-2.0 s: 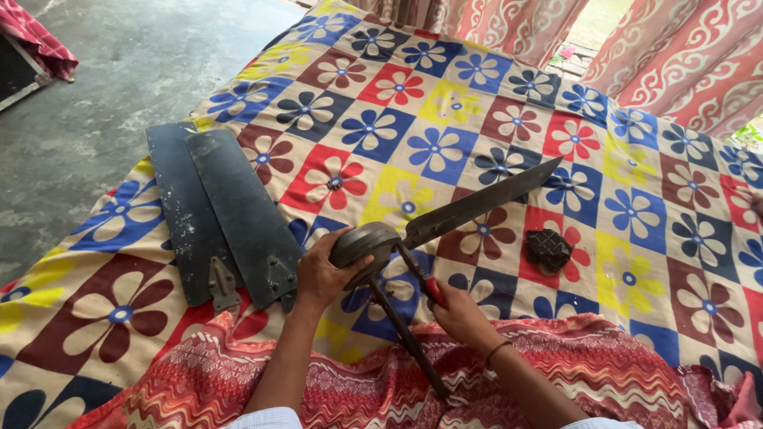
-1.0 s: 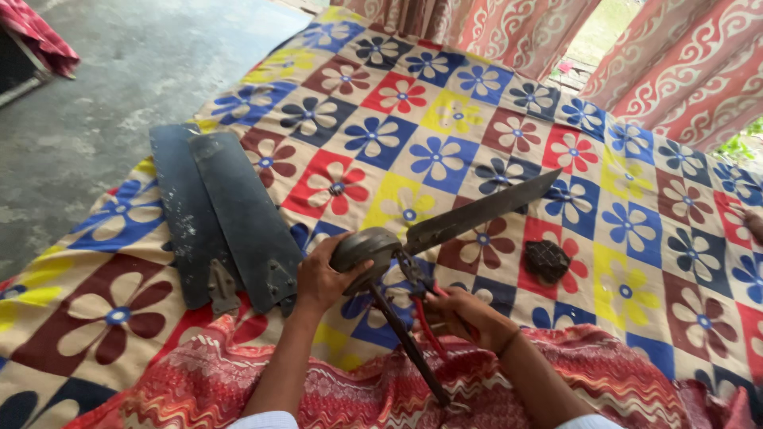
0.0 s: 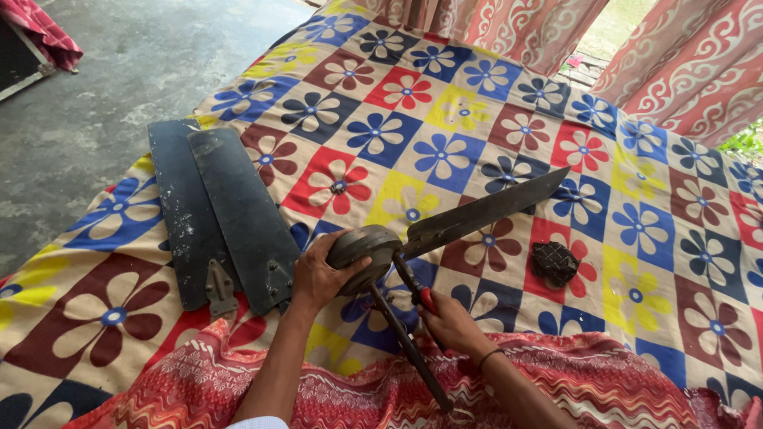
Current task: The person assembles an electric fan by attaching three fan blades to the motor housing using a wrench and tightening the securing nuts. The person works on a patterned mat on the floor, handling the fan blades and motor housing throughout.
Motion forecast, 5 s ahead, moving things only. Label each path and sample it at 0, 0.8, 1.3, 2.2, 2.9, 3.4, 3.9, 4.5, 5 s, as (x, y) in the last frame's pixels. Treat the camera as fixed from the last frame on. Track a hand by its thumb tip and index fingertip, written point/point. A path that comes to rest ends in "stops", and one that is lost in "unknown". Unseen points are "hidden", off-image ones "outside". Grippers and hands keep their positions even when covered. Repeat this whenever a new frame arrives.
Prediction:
fan motor housing with rod and one attached blade: (365, 256) (362, 257) (362, 256) (364, 257) (361, 257) (347, 262) (393, 267) (399, 255) (400, 249)
red-handled pliers: (418, 292) (424, 307) (418, 294) (418, 293) (428, 298) (479, 316) stops
left hand: (370, 261)/(350, 233) (365, 262)/(344, 234) (368, 258)/(346, 233) (367, 260)/(347, 231) (362, 258)/(345, 233) (324, 232)/(328, 238) (363, 239)/(377, 251) (357, 231)/(347, 217) (279, 276)/(241, 265)
right hand: (421, 307)/(422, 309) (426, 322)/(429, 314) (424, 314)/(426, 298) (425, 314)/(427, 305) (433, 307)/(428, 305) (451, 306)/(462, 255) (396, 326)/(401, 287) (398, 327)/(399, 294) (426, 299)/(421, 293)

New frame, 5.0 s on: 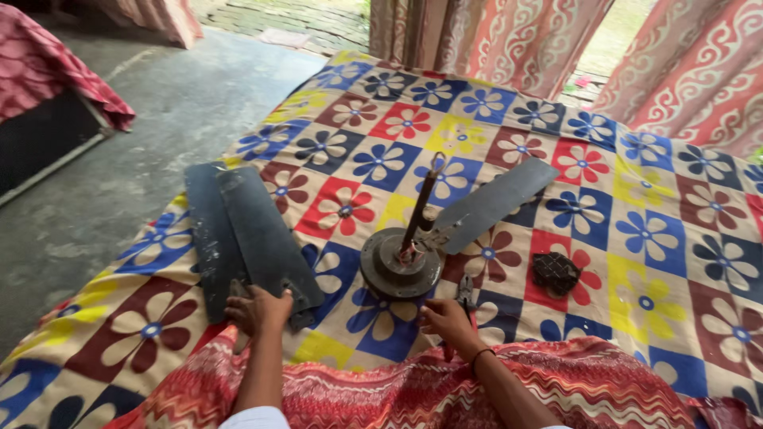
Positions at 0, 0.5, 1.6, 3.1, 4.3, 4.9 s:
fan motor housing with rod and one attached blade: (401, 263) (401, 263) (401, 263) (421, 293) (423, 290) (424, 286)
dark metal fan blade: (267, 238) (261, 242) (245, 216) (246, 257) (264, 252) (264, 282)
left hand: (290, 289)/(257, 281) (287, 285)/(269, 277) (318, 277)/(318, 274) (349, 286)/(345, 292) (354, 288)/(351, 293) (356, 300)/(354, 302)
right hand: (422, 305)/(420, 301) (410, 296)/(395, 295) (429, 230)/(449, 212) (427, 266)/(430, 267) (473, 241)/(468, 238) (466, 237)/(459, 241)

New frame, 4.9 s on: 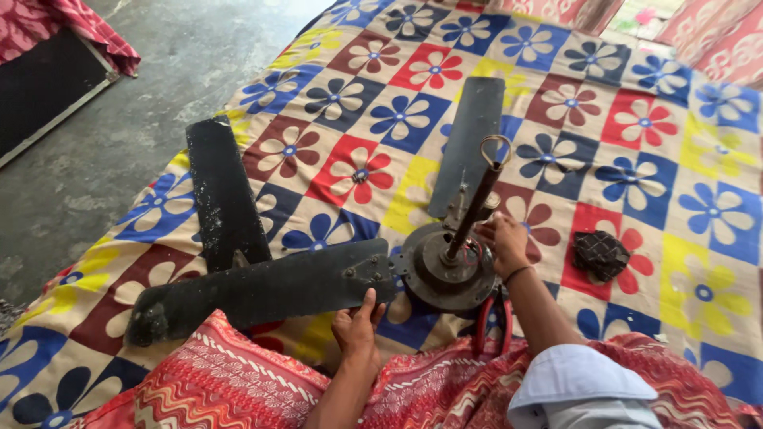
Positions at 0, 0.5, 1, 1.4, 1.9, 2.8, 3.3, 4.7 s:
dark metal fan blade: (262, 291) (264, 308) (266, 307) (261, 302) (255, 313) (255, 292) (256, 289) (262, 278)
left hand: (373, 291)/(370, 292) (377, 307)/(379, 315) (333, 257)/(306, 238) (356, 259)/(326, 263) (355, 261)/(324, 266) (356, 250)/(326, 250) stops
right hand: (498, 216)/(489, 221) (467, 278)/(489, 271) (430, 293)/(430, 320) (437, 296)/(420, 312) (430, 294)/(423, 302) (431, 290)/(427, 308) stops

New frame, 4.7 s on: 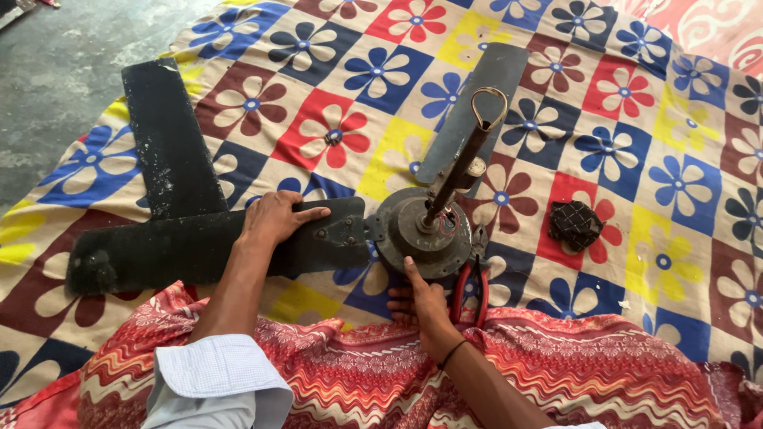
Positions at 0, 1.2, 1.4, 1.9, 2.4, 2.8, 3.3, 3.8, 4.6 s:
left hand: (329, 215)/(295, 220) (332, 214)/(300, 215) (332, 214)/(299, 216) (332, 212)/(298, 216) (333, 211)/(300, 213) (332, 211)/(300, 213) (334, 211)/(300, 214) (334, 210)/(303, 205) (329, 152)/(325, 132)
right hand: (409, 261)/(403, 280) (410, 259)/(404, 280) (410, 259)/(404, 280) (409, 259)/(404, 281) (410, 260)/(404, 281) (410, 259)/(404, 280) (411, 260)/(405, 281) (410, 260)/(407, 282) (365, 290)/(374, 320)

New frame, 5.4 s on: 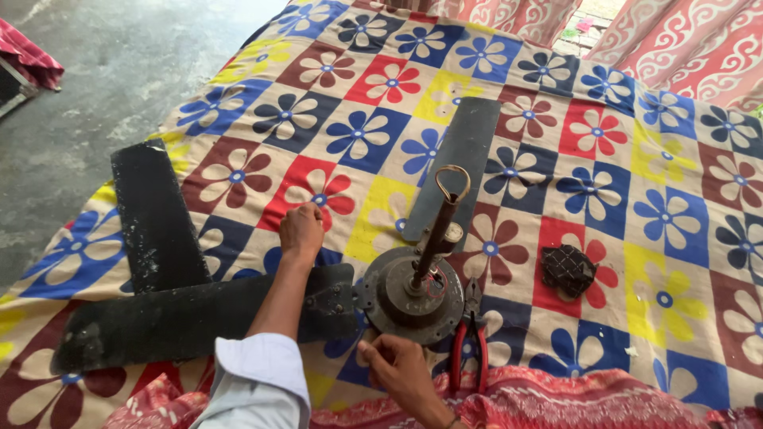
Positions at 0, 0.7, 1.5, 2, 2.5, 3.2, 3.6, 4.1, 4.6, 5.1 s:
dark metal fan blade: (209, 318) (209, 318) (209, 318) (209, 318) (205, 323) (200, 328) (195, 330) (184, 328) (188, 329) (196, 331)
small metal bolt: (317, 209) (319, 239) (370, 334) (380, 326) (383, 318) (364, 314) (361, 312) (355, 313) (362, 315) (361, 316)
left hand: (319, 218)/(319, 217) (319, 243)/(316, 237) (359, 323)/(362, 321) (335, 321)/(354, 340) (321, 318)/(311, 309) (325, 320)/(316, 325) (324, 322)/(314, 322) stops
right hand: (363, 344)/(367, 365) (369, 338)/(374, 359) (382, 345)/(374, 321) (384, 328)/(383, 317) (392, 321)/(387, 309) (375, 309)/(368, 305) (365, 314)/(376, 314) (365, 313)/(364, 302) (370, 316)/(371, 307) (363, 318)/(372, 311)

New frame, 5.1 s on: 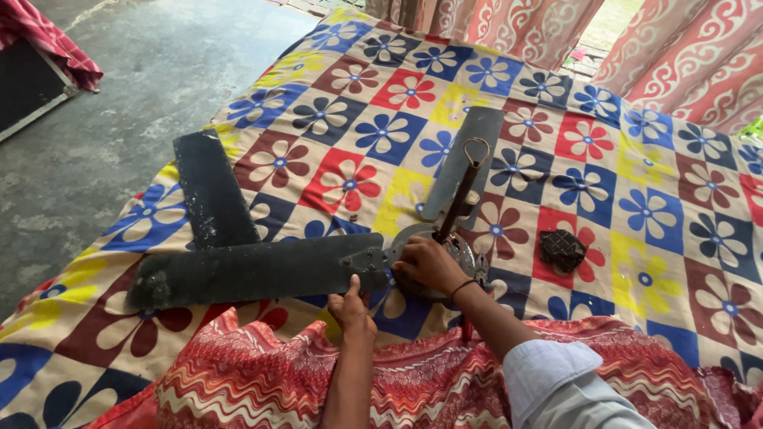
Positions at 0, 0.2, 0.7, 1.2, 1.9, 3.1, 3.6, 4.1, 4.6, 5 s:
red-handled pliers: (479, 281) (479, 281) (479, 281) (479, 281) (487, 295) (483, 294) (483, 294) (479, 291) (510, 279) (498, 314)
left hand: (357, 275)/(347, 273) (356, 275)/(347, 277) (355, 277)/(341, 271) (353, 277)/(341, 271) (373, 274)/(386, 295) (402, 259)/(402, 256) (403, 264)/(392, 259) stops
right hand: (395, 266)/(401, 262) (398, 265)/(399, 257) (392, 266)/(404, 262) (391, 262)/(404, 259) (470, 292)/(490, 300) (460, 291)/(486, 286) (460, 294)/(487, 289) (456, 299)/(487, 290) (492, 265)/(511, 301) (489, 324)/(494, 333)

